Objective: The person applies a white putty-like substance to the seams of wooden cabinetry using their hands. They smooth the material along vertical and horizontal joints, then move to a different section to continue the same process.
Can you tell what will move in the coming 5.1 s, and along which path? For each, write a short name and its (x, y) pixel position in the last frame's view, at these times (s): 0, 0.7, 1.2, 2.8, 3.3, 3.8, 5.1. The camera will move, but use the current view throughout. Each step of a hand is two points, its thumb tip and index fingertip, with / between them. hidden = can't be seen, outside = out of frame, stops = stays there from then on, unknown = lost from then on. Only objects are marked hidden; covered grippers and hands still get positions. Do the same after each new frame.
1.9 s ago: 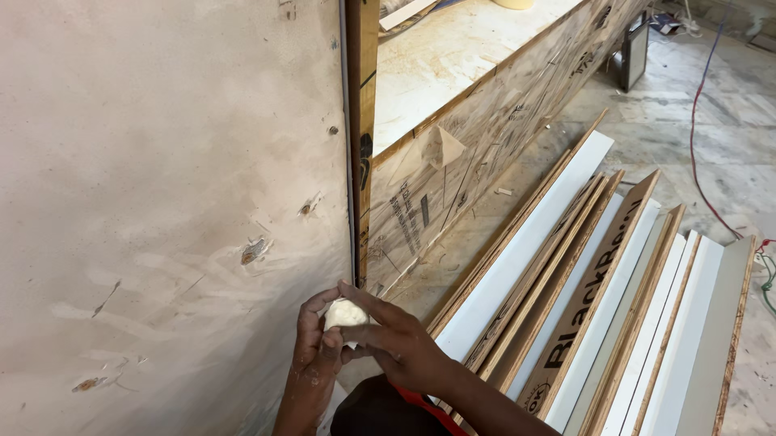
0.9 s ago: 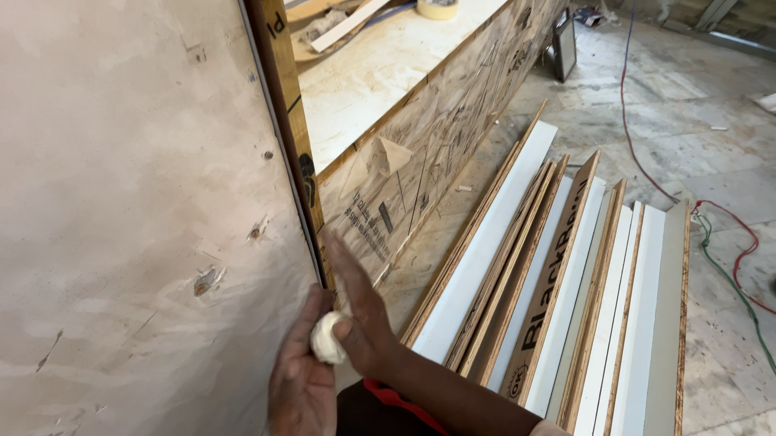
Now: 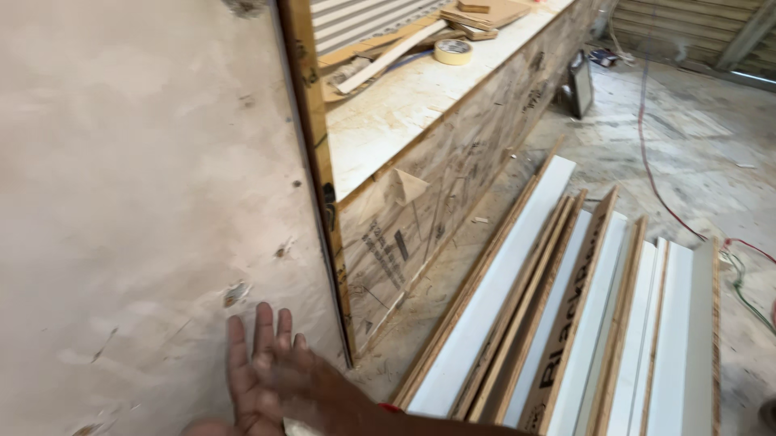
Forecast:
white putty ball: (299, 429) (311, 429) outside hidden hidden hidden hidden
left hand: (241, 364)/(239, 322) (277, 408)/(300, 390) outside unknown
right hand: (286, 435)/(268, 371) (323, 184)/(351, 137) outside unknown

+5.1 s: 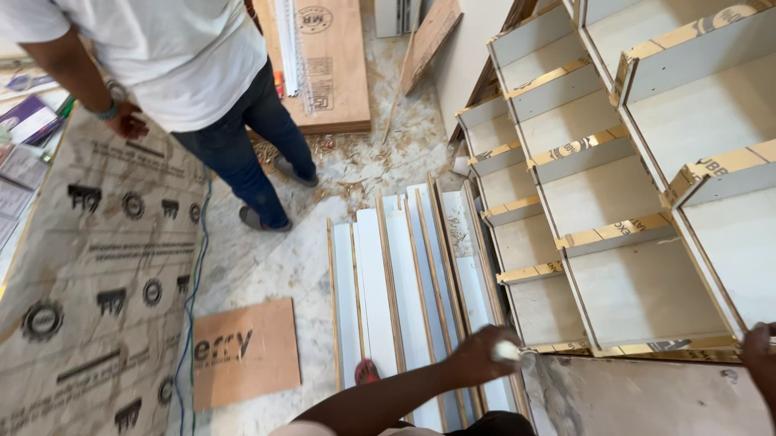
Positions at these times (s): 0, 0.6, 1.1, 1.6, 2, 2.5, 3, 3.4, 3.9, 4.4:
white putty ball: (506, 352) (331, 278) (328, 149) (380, 75) (415, 26) outside outside outside outside outside
left hand: (518, 373)/(519, 349) (331, 267)/(341, 268) (308, 126)/(338, 128) (386, 77)/(392, 74) (416, 18)/(434, 13) outside outside (523, 1)/outside outside outside

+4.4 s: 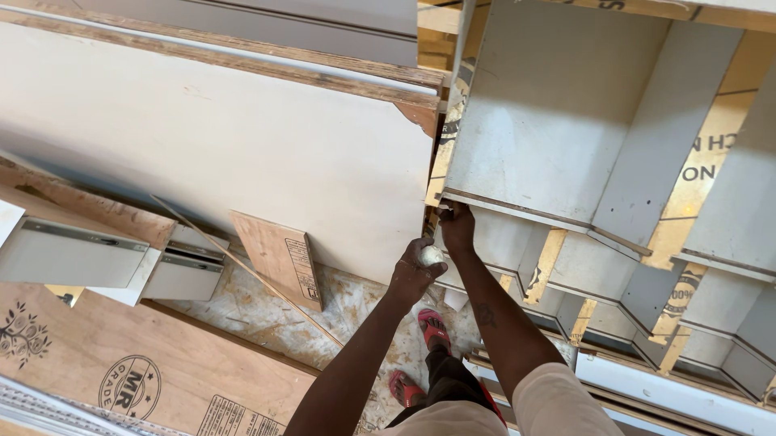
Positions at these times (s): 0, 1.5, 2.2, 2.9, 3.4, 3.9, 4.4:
white putty ball: (430, 257) (433, 279) (417, 285) (407, 300) (403, 304) (412, 308) (407, 313)
left hand: (445, 267)/(432, 242) (434, 276)/(439, 259) (402, 264)/(417, 266) (394, 282)/(410, 282) (391, 287)/(407, 286) (400, 291)/(417, 291) (394, 296)/(412, 293)
right hand: (442, 210)/(443, 200) (454, 273)/(456, 278) (444, 221)/(447, 206) (461, 179)/(459, 172) (446, 185)/(444, 182) (436, 208)/(438, 211) (440, 204)/(442, 210)

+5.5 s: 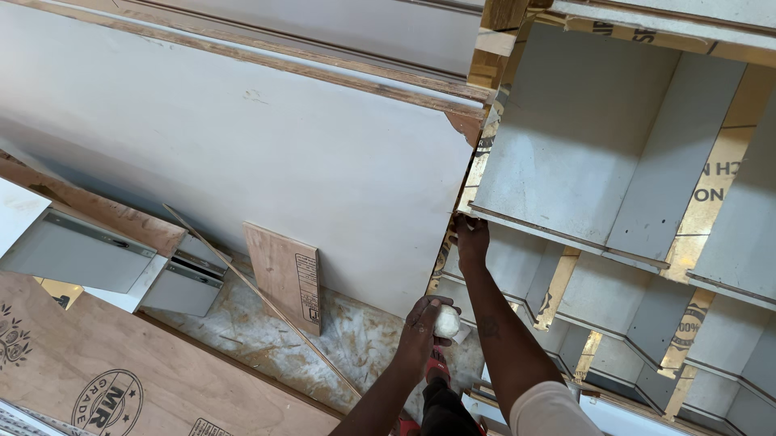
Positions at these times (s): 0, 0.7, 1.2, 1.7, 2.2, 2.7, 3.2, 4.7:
white putty ball: (445, 321) (449, 307) (453, 303) (456, 304) (436, 287) (443, 298) (431, 307) (529, 243)
small white flat scraper: hidden hidden hidden hidden (461, 264) (462, 308) (454, 312) (503, 202)
left hand: (436, 303)/(450, 304) (438, 287)/(454, 290) (444, 284)/(459, 287) (446, 283)/(460, 287) (434, 292)/(437, 267) (445, 307)/(442, 274) (417, 296)/(431, 282) (503, 218)/(519, 222)
right hand: (458, 217)/(465, 214) (453, 217)/(449, 217) (449, 222)/(448, 227) (446, 224)/(443, 222) (477, 274)/(475, 268) (472, 304)/(467, 302) (465, 319)/(462, 310) (588, 240)/(520, 209)

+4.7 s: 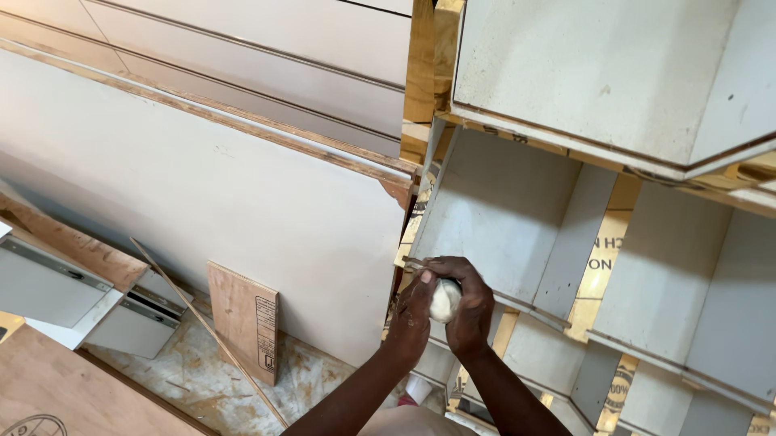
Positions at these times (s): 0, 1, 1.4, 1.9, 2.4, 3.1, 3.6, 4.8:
white putty ball: (443, 299) (433, 240) (388, 226) (396, 232) (392, 230) (358, 139) (359, 147) (355, 155)
small white flat scraper: (416, 262) (455, 264) (429, 252) (422, 243) hidden hidden (428, 197) (413, 201)
left hand: (425, 275)/(445, 280) (399, 214)/(439, 220) (355, 206)/(392, 204) (375, 216)/(397, 213) (406, 238)/(404, 214) (381, 150)/(360, 114) (379, 147)/(358, 128) (373, 157)/(352, 137)
right hand: (478, 300)/(434, 268) (460, 265)/(467, 259) (445, 258)/(452, 246) (418, 248)/(425, 249) (403, 259)/(413, 250) (423, 219)/(430, 208) (426, 205)/(432, 190) (416, 209)/(417, 208)

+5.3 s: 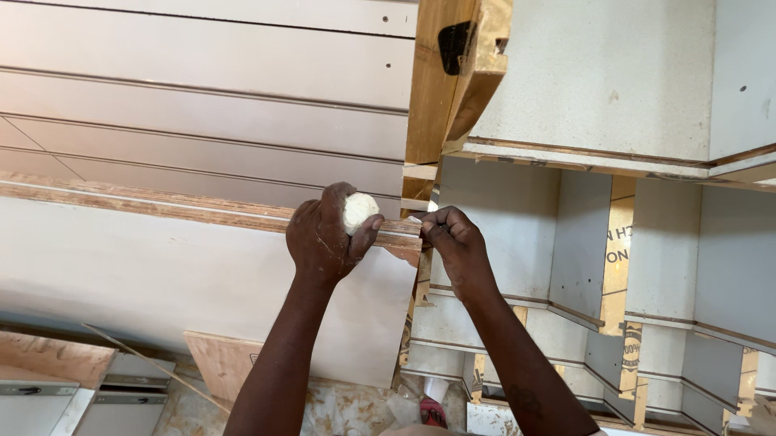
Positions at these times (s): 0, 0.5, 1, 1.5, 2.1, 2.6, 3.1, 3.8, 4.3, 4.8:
small white flat scraper: (420, 219) (402, 219) (416, 213) (385, 207) (390, 216) hidden hidden (429, 209) (430, 207) (433, 204)
left hand: (380, 212)/(351, 190) (380, 214)/(350, 193) (391, 229)/(350, 189) (393, 256)/(351, 189) (348, 212)/(349, 192) stops
right hand: (428, 222)/(424, 225) (424, 216)/(414, 220) (445, 221)/(443, 206) (397, 208)/(399, 205) (400, 211)/(410, 212) (375, 243)/(381, 212) (437, 221)/(435, 207) (437, 199)/(431, 194) (437, 204)/(432, 192) (439, 200)/(435, 189)

